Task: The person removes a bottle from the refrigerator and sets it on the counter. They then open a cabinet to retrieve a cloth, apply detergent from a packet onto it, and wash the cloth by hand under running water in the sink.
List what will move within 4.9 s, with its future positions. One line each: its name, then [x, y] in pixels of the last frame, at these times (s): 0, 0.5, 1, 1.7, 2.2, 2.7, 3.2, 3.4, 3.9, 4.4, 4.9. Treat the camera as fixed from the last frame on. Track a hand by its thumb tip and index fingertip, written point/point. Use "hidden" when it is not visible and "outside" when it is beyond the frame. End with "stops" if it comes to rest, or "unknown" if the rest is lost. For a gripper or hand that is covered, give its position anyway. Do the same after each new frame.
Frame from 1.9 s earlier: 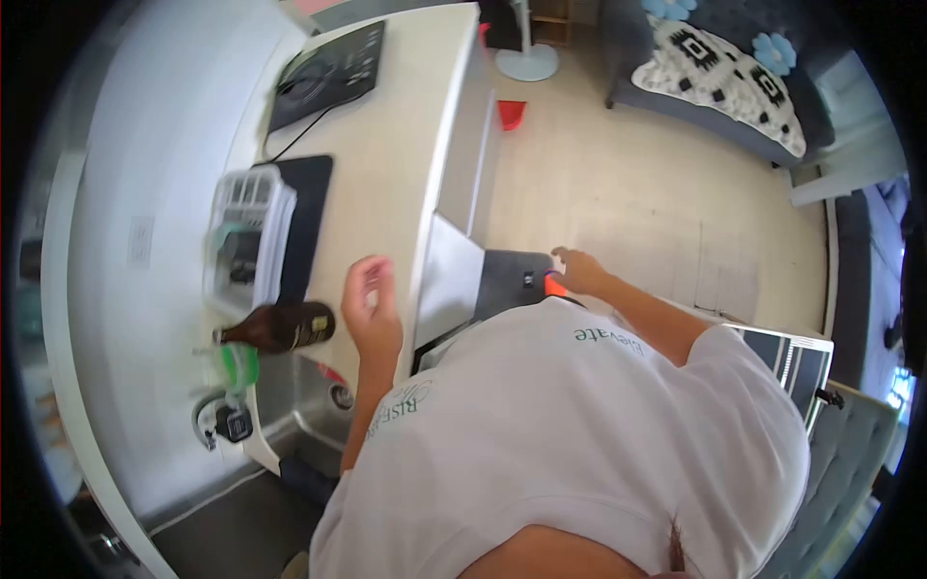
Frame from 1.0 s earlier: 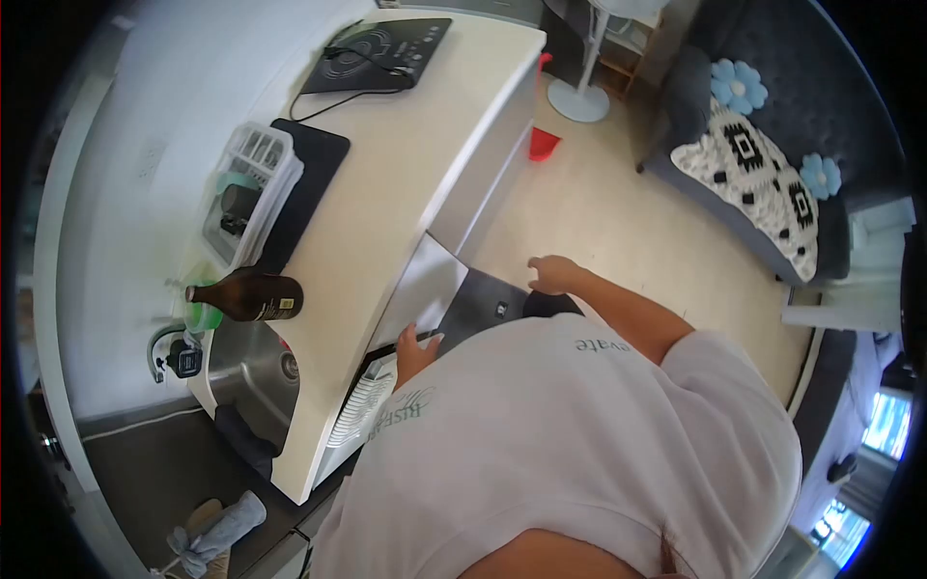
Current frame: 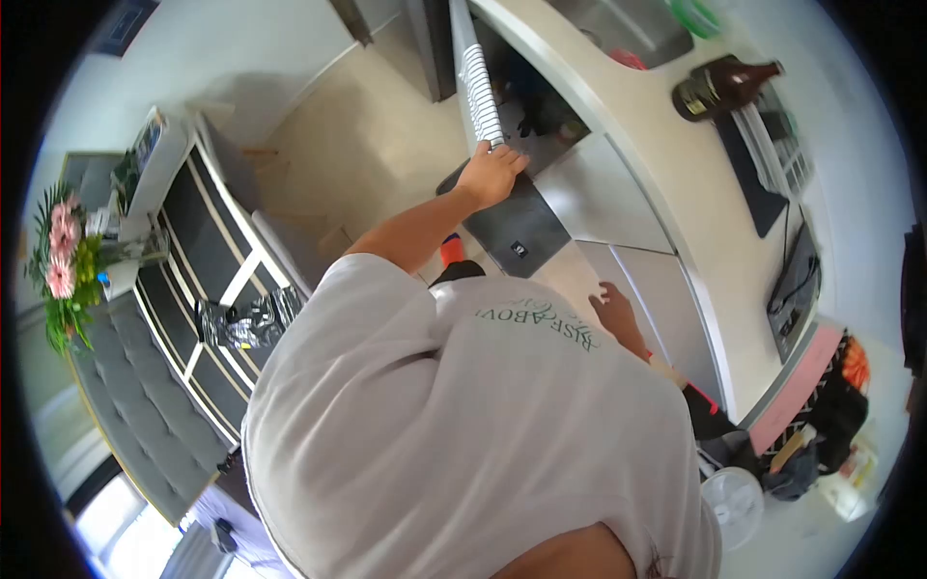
white cabinet door with striped towel: [471, 84] [396, 98] [379, 88] [375, 97] [385, 110] [385, 110] [385, 110] [385, 110] [385, 110] [394, 99] [416, 80]
plain white cabinet door: [594, 195] [604, 199] [602, 207] [575, 188] stops
blue cloth: hidden [511, 65] [511, 65] [516, 67] [449, 219] [434, 205] [438, 183] [437, 178] [497, 96] [526, 121] [526, 121]
grey and pink cloth: hidden hidden hidden hidden [474, 62] [525, 56] [472, 110] [444, 110] [487, 92] [518, 80] [517, 155]
left hand: [512, 174]/[524, 159] [385, 149]/[378, 126] [344, 107]/[335, 99] [339, 106]/[329, 96] [422, 195]/[426, 193] [424, 186]/[426, 187] [429, 168]/[431, 165] [432, 165]/[426, 158] [439, 154]/[436, 142] [367, 115]/[356, 100] [378, 136]/[372, 110]
right hand: [591, 300]/[602, 285] [516, 214]/[523, 201] [524, 160]/[533, 154] [505, 71]/[518, 69] [442, 177]/[441, 173] [525, 69]/[534, 72] [493, 97]/[488, 95] [475, 118]/[471, 120] [474, 75]/[482, 83] [554, 66]/[553, 78] [540, 128]/[542, 131]

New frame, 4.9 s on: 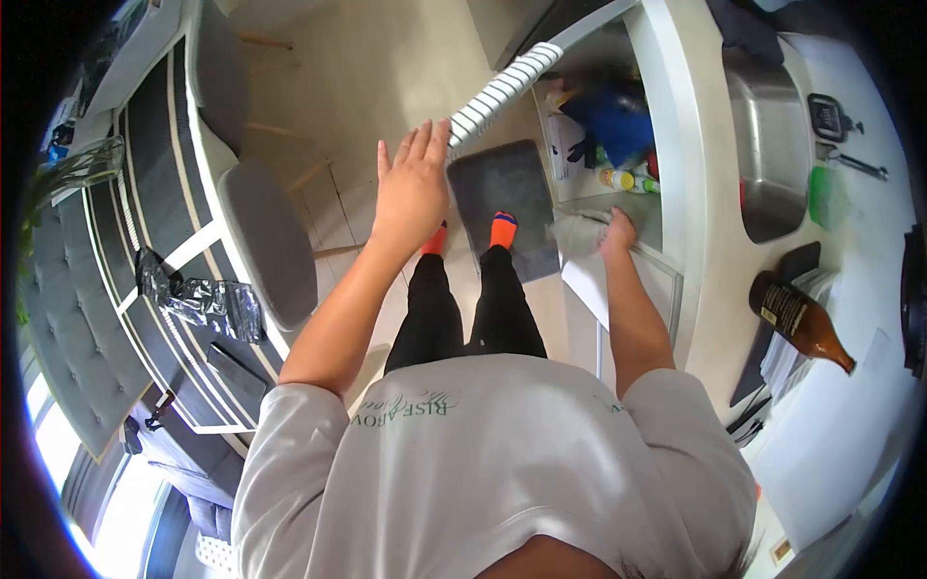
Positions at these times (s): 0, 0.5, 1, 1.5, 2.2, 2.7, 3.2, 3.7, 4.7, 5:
white cabinet door with striped towel: [514, 80] [481, 78] [471, 75] [465, 92] [535, 74] [593, 119] [634, 126] hidden hidden hidden
plain white cabinet door: [601, 287] [601, 287] [601, 287] [601, 287] [626, 290] [668, 378] [680, 319] hidden hidden hidden
grey and pink cloth: [577, 234] [549, 219] [551, 215] [543, 227] [553, 271] [701, 362] [819, 330] [890, 178] [822, 115] [802, 101]
left hand: [435, 165]/[445, 121] [384, 115]/[405, 81] [387, 101]/[405, 76] [392, 104]/[411, 76] [477, 204]/[470, 150] [600, 294]/[608, 220] [678, 284]/[679, 239] [831, 143]/[816, 158] [832, 105]/[829, 118] [793, 113]/[785, 118]
right hand: [612, 203]/[610, 204] [557, 217]/[574, 201] [560, 219]/[569, 206] [552, 229]/[561, 219] [561, 266]/[570, 256] [687, 331]/[693, 325] [803, 282]/[799, 273] [847, 156]/[846, 148] unknown

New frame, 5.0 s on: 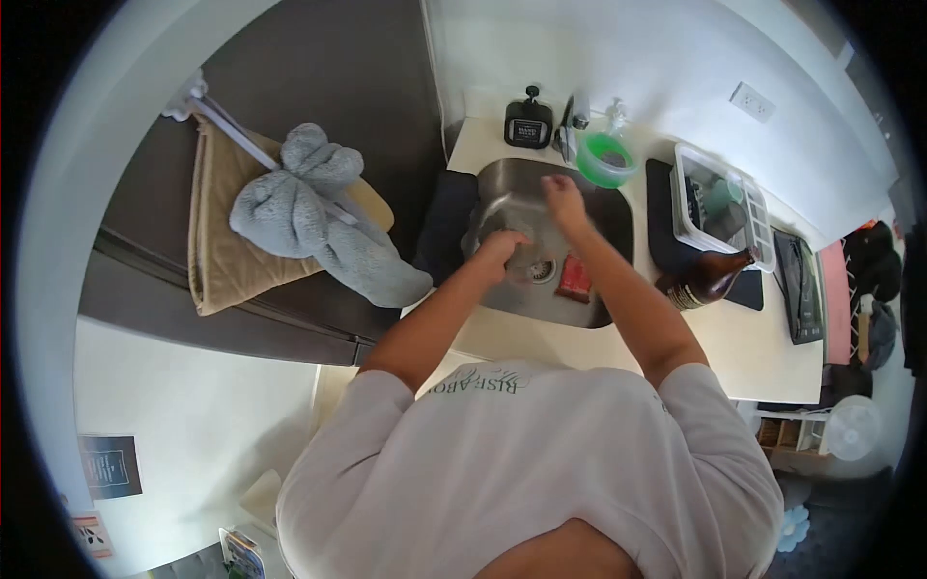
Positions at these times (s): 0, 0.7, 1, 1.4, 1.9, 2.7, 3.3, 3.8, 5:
grey and pink cloth: [514, 261] [567, 220] [558, 222] [561, 209] [566, 215] [550, 203] [558, 223] [541, 200] [555, 215]
red detergent packet: [577, 278] [577, 278] [577, 278] [574, 276] [659, 176] stops
left hand: [525, 235]/[530, 237] [569, 205]/[551, 192] [566, 188]/[562, 190] [567, 190]/[557, 191] [576, 192]/[558, 196] [541, 169]/[545, 178] [552, 202]/[564, 208] [542, 194]/[552, 198] [555, 178]/[565, 187]
right hand: [541, 179]/[542, 178] [569, 153]/[562, 154] [560, 165]/[552, 164] [578, 261]/[589, 265] [652, 177]/[661, 179] [575, 185]/[554, 191] [558, 200]/[563, 197] [540, 196]/[545, 193] [568, 194]/[571, 197]

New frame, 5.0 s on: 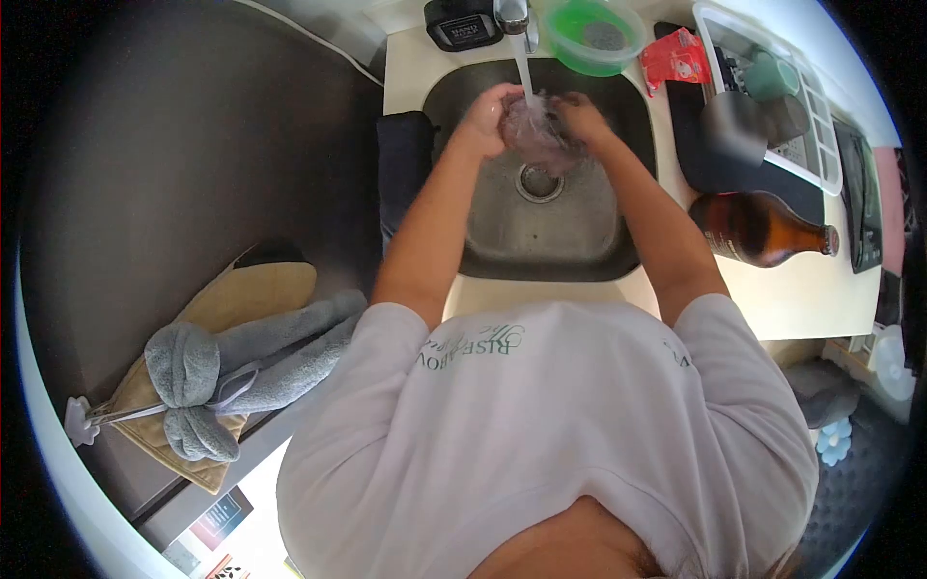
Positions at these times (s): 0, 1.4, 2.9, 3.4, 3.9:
grey and pink cloth: [537, 133] [610, 104] [531, 129] [540, 139] [552, 133]
left hand: [519, 89]/[538, 97] [539, 122]/[534, 121] [495, 96]/[514, 102] [531, 108]/[548, 112] [531, 100]/[554, 112]
right hand: [549, 96]/[557, 95] [606, 55]/[605, 58] [549, 100]/[532, 108] [546, 106]/[554, 108] [545, 103]/[550, 99]

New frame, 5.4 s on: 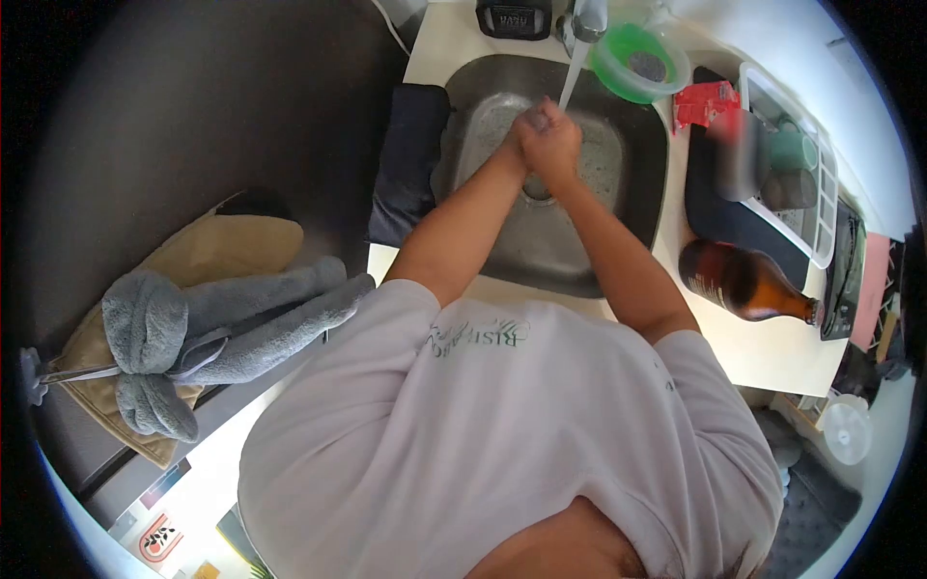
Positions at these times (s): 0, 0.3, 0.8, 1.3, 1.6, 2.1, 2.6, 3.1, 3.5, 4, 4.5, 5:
grey and pink cloth: [537, 122] [551, 135] [542, 144] [563, 109] [545, 122] [539, 132] [556, 153] [533, 143] [498, 150] [523, 158] [505, 172] [504, 162]
red detergent packet: [705, 107] [705, 107] [705, 107] [705, 107] [705, 107] [705, 107] [705, 107] [705, 107] [707, 107] [659, 125] [571, 171] [581, 183]
left hand: [547, 106]/[559, 114] [541, 101]/[552, 113] [565, 113]/[569, 114] [537, 109]/[536, 114] [537, 85]/[563, 99] [538, 114]/[556, 122] [553, 117]/[570, 132] [526, 111]/[532, 114] [459, 94]/[494, 90] [462, 103]/[504, 104] [471, 113]/[525, 124] [474, 107]/[520, 120]
right hand: [528, 119]/[541, 111] [574, 116]/[585, 112] [552, 84]/[550, 85] [589, 93]/[593, 98] [584, 89]/[579, 93] [536, 116]/[542, 115] [572, 96]/[579, 98] [617, 88]/[629, 97] [677, 109]/[707, 129] [675, 155]/[668, 148] [604, 185]/[601, 162] [600, 205]/[602, 196]

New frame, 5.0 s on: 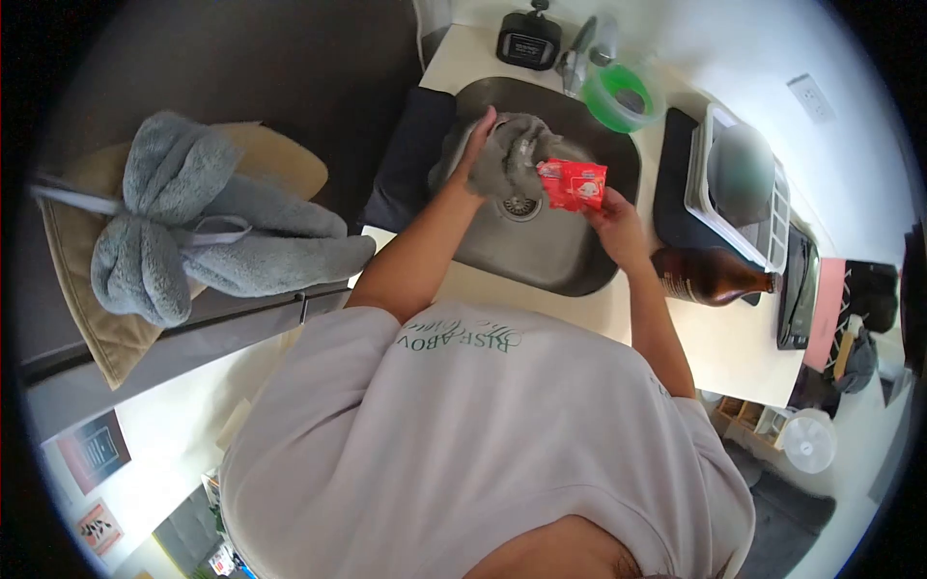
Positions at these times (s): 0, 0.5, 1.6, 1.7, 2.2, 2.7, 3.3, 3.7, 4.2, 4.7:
grey and pink cloth: [511, 156] [514, 171] [534, 203] [539, 210] [537, 216] [539, 194] [538, 182] [536, 200] [536, 186] [533, 163]
red detergent packet: [572, 184] [685, 152] [680, 136] stops
left hand: [494, 107]/[532, 123] [509, 123]/[524, 139] [534, 157]/[550, 168] [536, 164]/[550, 174] [540, 169]/[561, 178] [536, 153]/[554, 175] [537, 170]/[548, 177] [535, 176]/[548, 184] [520, 160]/[533, 172] [524, 126]/[544, 134]
right hand: [586, 205]/[588, 198] [668, 156]/[686, 158] [534, 159]/[534, 166] [540, 160]/[537, 170] [536, 160]/[538, 170] [558, 154]/[547, 166] [524, 162]/[534, 168] [533, 160]/[537, 167] [560, 143]/[557, 152] [619, 142]/[639, 147]

